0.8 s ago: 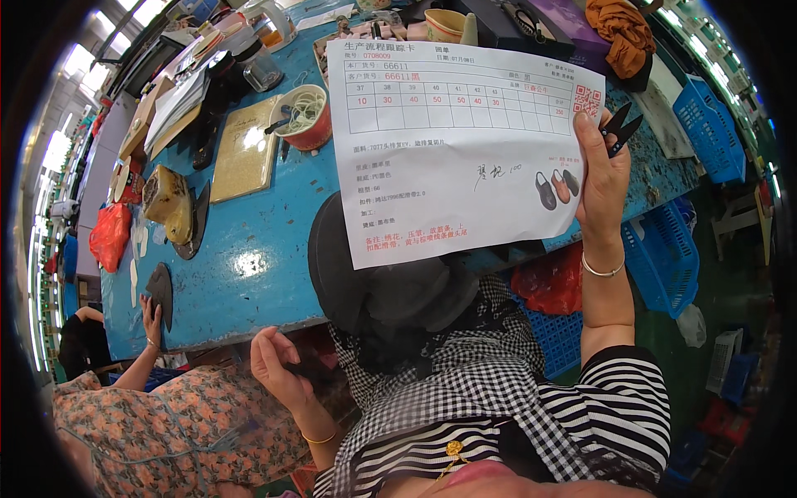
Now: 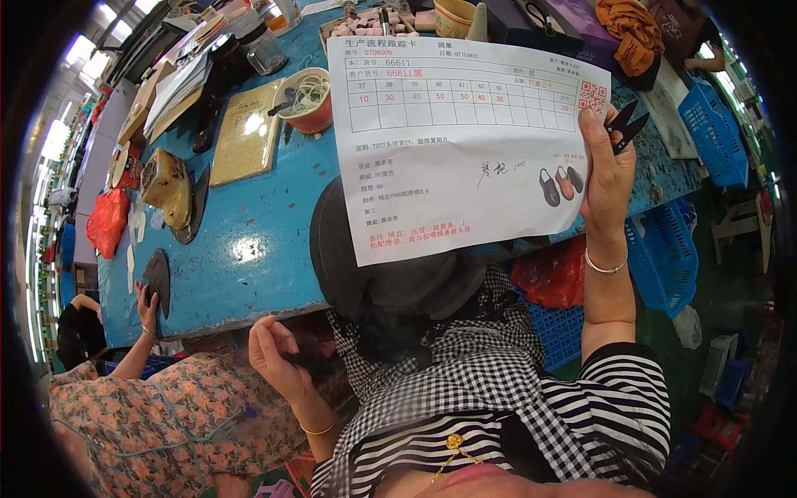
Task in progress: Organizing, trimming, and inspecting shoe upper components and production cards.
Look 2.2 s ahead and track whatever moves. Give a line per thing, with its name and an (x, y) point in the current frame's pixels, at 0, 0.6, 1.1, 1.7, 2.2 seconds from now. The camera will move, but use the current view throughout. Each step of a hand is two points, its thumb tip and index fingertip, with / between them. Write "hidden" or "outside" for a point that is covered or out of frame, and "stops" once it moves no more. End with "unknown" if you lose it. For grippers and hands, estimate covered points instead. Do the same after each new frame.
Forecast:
white printed production card: (467, 148) (467, 145) (582, 90) (652, 100) (680, 106)
black thread snips: (623, 128) (621, 127) (667, 129) hidden hidden
left hand: (257, 328)/(273, 317) (257, 323)/(273, 312) (246, 261)/(259, 253) (260, 256)/(270, 252) (261, 255)/(272, 252)
right hand: (592, 118)/(579, 108) (584, 111)/(573, 109) (651, 114)/(641, 107) (665, 140)/(663, 134) (688, 140)/(689, 140)

